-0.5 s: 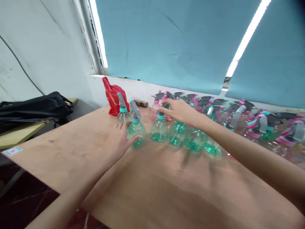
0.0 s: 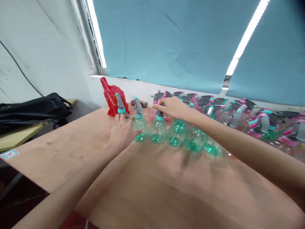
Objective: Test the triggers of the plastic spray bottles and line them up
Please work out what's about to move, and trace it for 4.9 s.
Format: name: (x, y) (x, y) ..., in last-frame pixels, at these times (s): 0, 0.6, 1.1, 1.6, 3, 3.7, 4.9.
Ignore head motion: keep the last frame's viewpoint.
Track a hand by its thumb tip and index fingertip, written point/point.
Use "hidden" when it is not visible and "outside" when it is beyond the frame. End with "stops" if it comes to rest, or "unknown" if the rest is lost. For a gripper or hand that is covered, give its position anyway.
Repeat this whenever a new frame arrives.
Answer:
green spray bottle with grey head: (140, 126) (141, 123) (141, 119) stops
green spray bottle with grey head: (158, 127) (159, 131) (177, 163) (206, 174) (273, 178) (277, 182) (271, 178)
left hand: (141, 129)/(135, 117) (142, 126)/(137, 116) (185, 187)/(177, 146) (236, 206)/(216, 158) (267, 213)/(260, 163) (260, 211)/(250, 172) (261, 202)/(247, 171)
right hand: (152, 106)/(160, 112) (153, 111)/(159, 115) (183, 146)/(189, 151) (270, 163)/(235, 133) (276, 153)/(272, 146) (286, 154)/outside (280, 155)/(285, 158)

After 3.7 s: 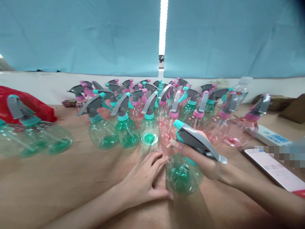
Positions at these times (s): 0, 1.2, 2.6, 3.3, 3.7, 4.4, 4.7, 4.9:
left hand: (172, 202)/(170, 160) (173, 192)/(169, 160) (161, 178)/(159, 159) stops
right hand: (174, 143)/(188, 151) (171, 145)/(175, 147) (172, 145)/(166, 136) (170, 145)/(169, 139) (172, 143)/(184, 148) (169, 145)/(164, 133) (168, 149)/(163, 132) (169, 149)/(163, 129)

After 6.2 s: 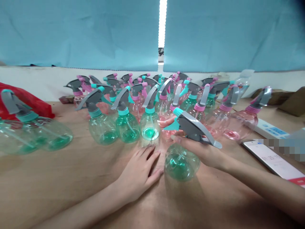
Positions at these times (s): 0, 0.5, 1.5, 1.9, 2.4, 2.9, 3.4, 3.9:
right hand: (174, 138)/(167, 130) (178, 141)/(173, 138) (172, 145)/(164, 135) (171, 145)/(167, 137) (172, 145)/(164, 127) (173, 145)/(162, 127) (173, 145)/(164, 130) (175, 144)/(171, 138)

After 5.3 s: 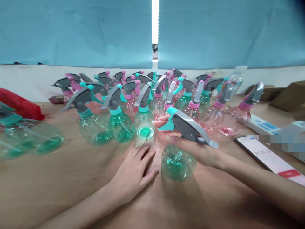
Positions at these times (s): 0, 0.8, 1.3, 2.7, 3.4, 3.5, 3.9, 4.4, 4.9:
green spray bottle with grey head: (180, 155) (180, 155) (179, 155) (181, 155) (185, 158) (183, 156) (171, 161) (107, 192) (44, 174)
left hand: (158, 168)/(157, 151) (158, 169)/(157, 151) (157, 169)/(157, 151) (157, 168)/(157, 151) (157, 167)/(160, 155) (159, 171)/(161, 153) (163, 184)/(158, 151) (121, 199)/(106, 166) (47, 180)/(32, 163)
right hand: (169, 140)/(157, 121) (169, 139)/(157, 123) (169, 139)/(158, 126) (172, 140)/(167, 133) (174, 141)/(173, 138) (173, 139)/(167, 132) (158, 143)/(148, 127) (56, 190)/(61, 157) (33, 162)/(51, 127)

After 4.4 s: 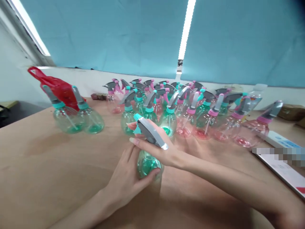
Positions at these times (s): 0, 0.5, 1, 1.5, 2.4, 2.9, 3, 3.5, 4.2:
green spray bottle with grey head: (150, 157) (103, 142) (108, 123) (108, 121) (109, 117) stops
green spray bottle with grey head: (129, 118) (129, 118) (129, 120) (128, 121) (125, 136) (147, 154) (155, 154) (190, 156) (200, 146)
left hand: (156, 166)/(149, 141) (106, 145)/(99, 132) (108, 127)/(103, 118) (107, 124)/(103, 115) (114, 148)/(108, 128) (152, 177)/(145, 142) (160, 180)/(151, 142) (206, 188)/(192, 141) (188, 174)/(188, 146)
right hand: (132, 143)/(131, 128) (113, 128)/(116, 111) (112, 103)/(126, 103) (113, 101)/(123, 104) (115, 117)/(116, 117) (138, 153)/(138, 115) (158, 162)/(153, 119) (187, 143)/(183, 128) (198, 126)/(195, 123)

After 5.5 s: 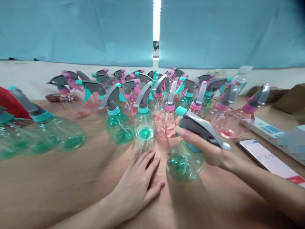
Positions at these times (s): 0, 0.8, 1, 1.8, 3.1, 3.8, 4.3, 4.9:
right hand: (176, 131)/(188, 139) (174, 137)/(170, 126) (174, 136)/(169, 126) (175, 135)/(170, 127) (174, 134)/(170, 127) (176, 132)/(182, 136) (175, 135)/(167, 121) (174, 136)/(168, 116)

